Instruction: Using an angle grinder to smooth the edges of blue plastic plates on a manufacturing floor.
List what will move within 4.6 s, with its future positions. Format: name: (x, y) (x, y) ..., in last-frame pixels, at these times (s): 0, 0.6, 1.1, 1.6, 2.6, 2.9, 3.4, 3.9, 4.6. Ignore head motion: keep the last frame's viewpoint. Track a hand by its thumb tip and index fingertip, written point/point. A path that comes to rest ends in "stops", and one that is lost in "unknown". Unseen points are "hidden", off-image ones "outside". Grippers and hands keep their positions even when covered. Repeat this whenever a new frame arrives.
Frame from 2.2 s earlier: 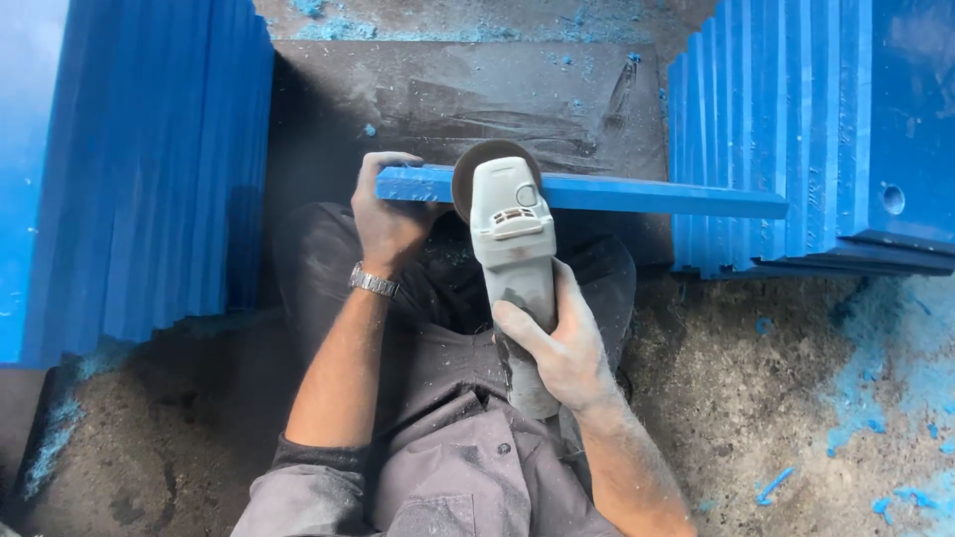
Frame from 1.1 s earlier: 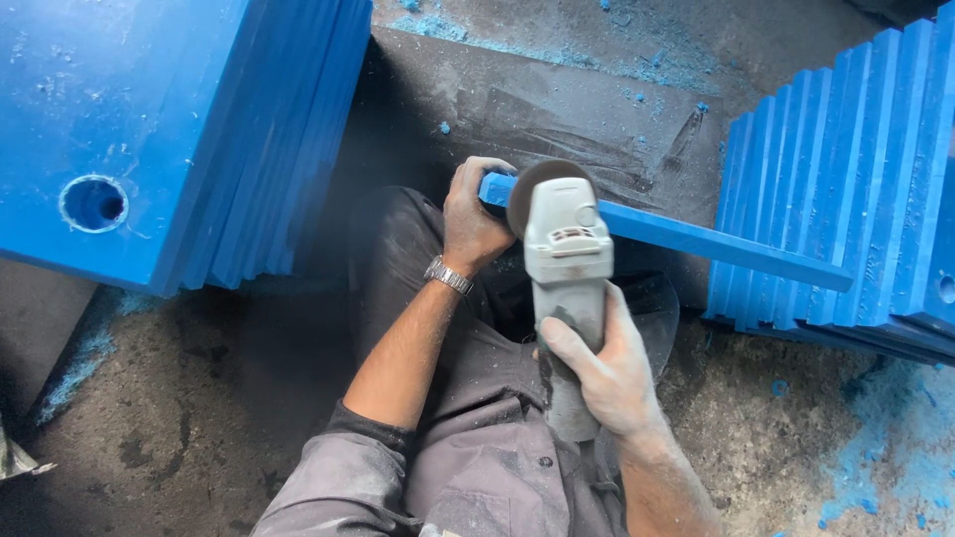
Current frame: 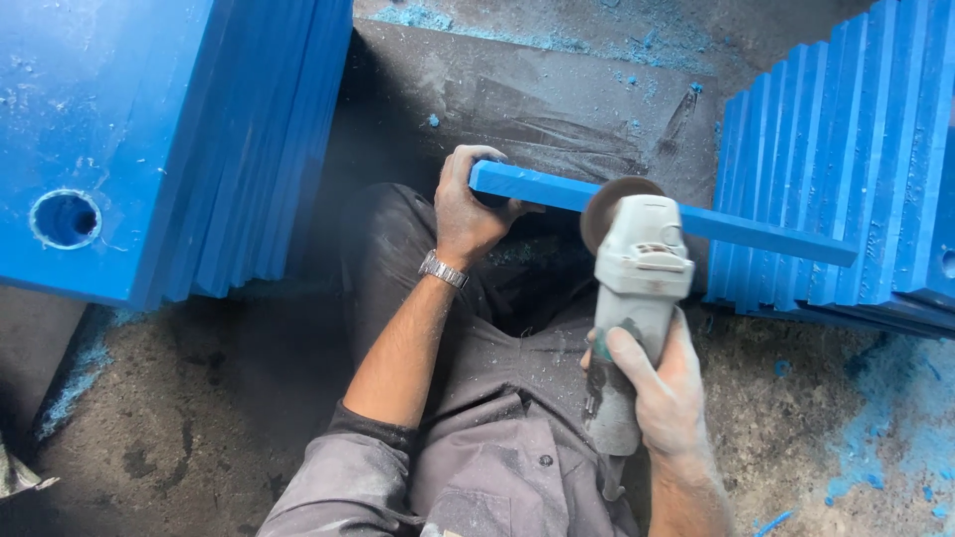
white angle grinder: (636, 306) (556, 331) (820, 408) (722, 401) (625, 382) (573, 354) (768, 397) (730, 393) (834, 422)
blue plastic plate with corner holes: (679, 218) (644, 218) (649, 228) (628, 234) (633, 224) (628, 220) (632, 231) (628, 236) (626, 244)
left hand: (534, 203)/(497, 160) (531, 214)/(500, 173) (522, 226)/(509, 192) (509, 221)/(491, 197) (518, 246)/(498, 208) (523, 253)/(496, 207) (525, 246)/(504, 211) (521, 250)/(503, 214) (529, 245)/(496, 219)
right hand: (616, 333)/(628, 299) (562, 362)/(553, 320) (834, 429)/(801, 405) (730, 443)/(710, 390) (645, 432)/(614, 363) (589, 395)/(565, 341) (783, 414)/(748, 388) (748, 419)/(710, 380) (861, 446)/(818, 407)

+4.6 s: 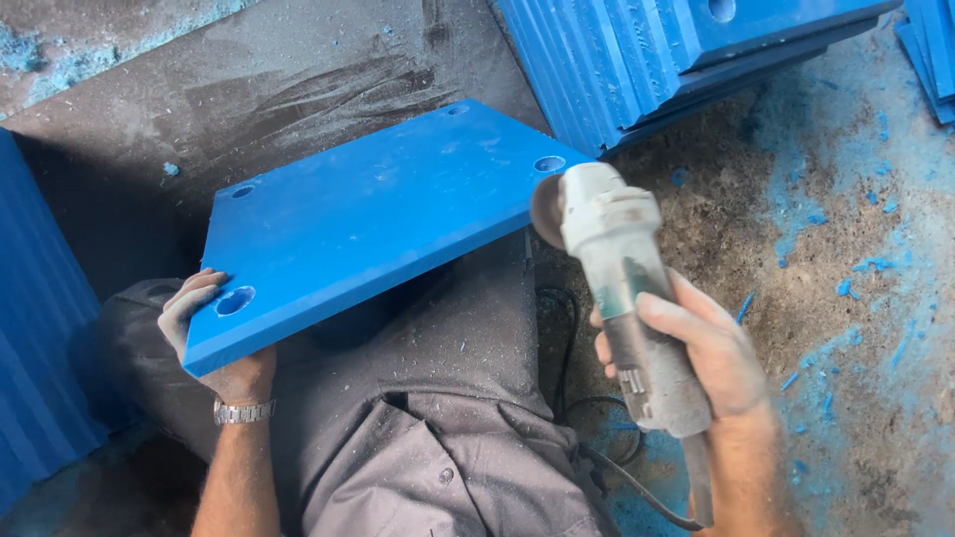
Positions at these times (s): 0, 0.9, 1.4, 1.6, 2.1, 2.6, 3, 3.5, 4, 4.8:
white angle grinder: (627, 283) (733, 286) (695, 291) (688, 285) (656, 272) (662, 163) (672, 128) (660, 147) (648, 140) (631, 144)
blue plastic plate with corner holes: (380, 213) (409, 145) (211, 52) (285, 51) (335, 57) (376, 78) (377, 103) (339, 118) (325, 110) (336, 111)
left hand: (267, 295)/(214, 296) (289, 221)/(218, 216) outside outside (450, 9)/outside (244, 160)/(173, 124) (268, 193)/(216, 168) (198, 174)/(160, 159) (195, 174)/(149, 153) (205, 174)/(156, 161)
right hand: (648, 301)/(616, 270) (758, 304)/(709, 290) (715, 317)/(677, 289) (703, 320)/(666, 293) (659, 313)/(643, 267) (658, 210)/(637, 163) (661, 176)/(651, 130) (651, 199)/(641, 146) (635, 196)/(633, 137) (611, 194)/(619, 140)

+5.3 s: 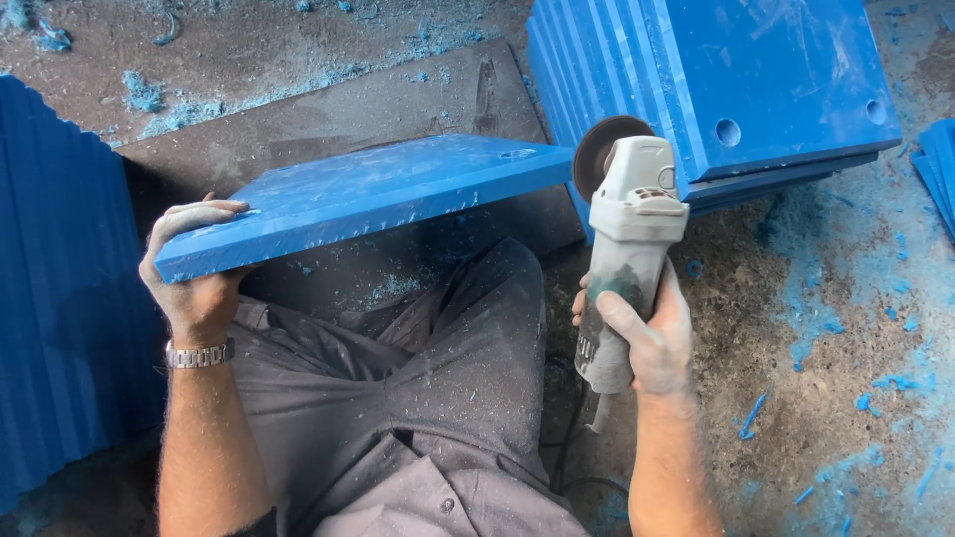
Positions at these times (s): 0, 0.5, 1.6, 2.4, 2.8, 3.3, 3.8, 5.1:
white angle grinder: (628, 257) (522, 284) (479, 293) (531, 276) (328, 356) (354, 350) (328, 361) (418, 423)
blue plastic plate with corner holes: (376, 194) (372, 197) (361, 197) (338, 204) (360, 203) (360, 202) (336, 216) (345, 223)
left hand: (262, 237)/(227, 221) (259, 243)/(224, 218) (265, 266)/(228, 234) (258, 263)/(212, 235) (253, 267)/(210, 243) (267, 268)/(214, 240) (264, 270)/(213, 244) (295, 319)/(253, 273)
right hand: (599, 300)/(613, 253) (491, 348)/(512, 277) (465, 353)/(477, 289) (501, 321)/(522, 270) (327, 419)/(342, 325) (341, 411)/(367, 333) (315, 431)/(344, 348) (407, 495)/(426, 398)

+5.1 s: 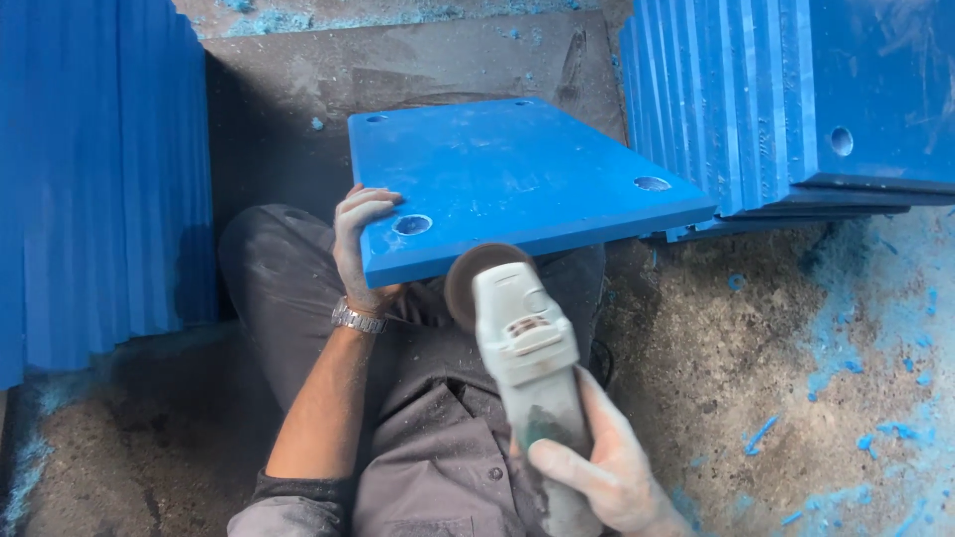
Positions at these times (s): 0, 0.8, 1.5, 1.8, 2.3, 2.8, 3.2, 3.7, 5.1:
white angle grinder: (537, 388) (606, 383) (576, 389) (689, 369) (684, 371) (803, 376) (786, 367) (769, 358) (764, 250)
blue plastic plate with corner holes: (492, 176) (497, 186) (488, 188) (498, 191) (505, 199) (540, 192) (604, 34) (493, 78) (526, 133)
left hand: (424, 261)/(386, 207) (424, 253)/(385, 232) (431, 258)/(390, 233) (437, 264)/(391, 238) (430, 265)/(386, 241) (438, 244)/(420, 207) (511, 13)/outside (673, 39)/outside (413, 148)/(367, 108)
right hand: (534, 454)/(536, 365) (627, 426)/(605, 369) (573, 441)/(563, 383) (696, 395)/(676, 362) (692, 406)/(665, 368) (816, 398)/(781, 368) (795, 394)/(763, 361) (782, 384)/(746, 345) (753, 273)/(749, 245)

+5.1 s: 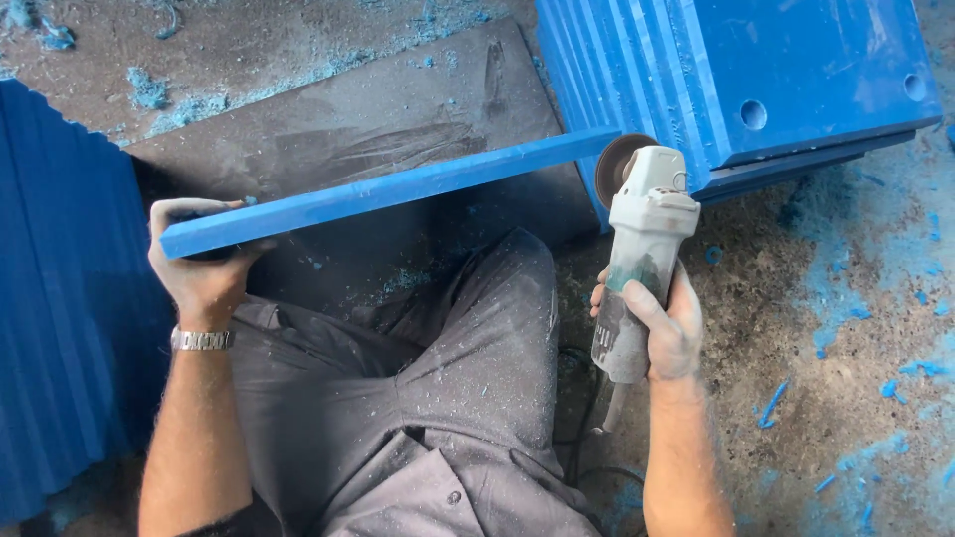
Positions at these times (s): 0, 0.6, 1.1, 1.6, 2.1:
white angle grinder: (643, 257) (557, 266) (652, 245) (581, 258) (417, 311)
left hand: (281, 236)/(219, 214) (280, 244)/(221, 222) (285, 249)/(223, 230) (286, 248)/(218, 231) (300, 268)/(231, 249)
right hand: (631, 286)/(634, 251) (552, 303)/(562, 251) (637, 267)/(643, 236) (566, 298)/(574, 249) (419, 360)/(435, 287)

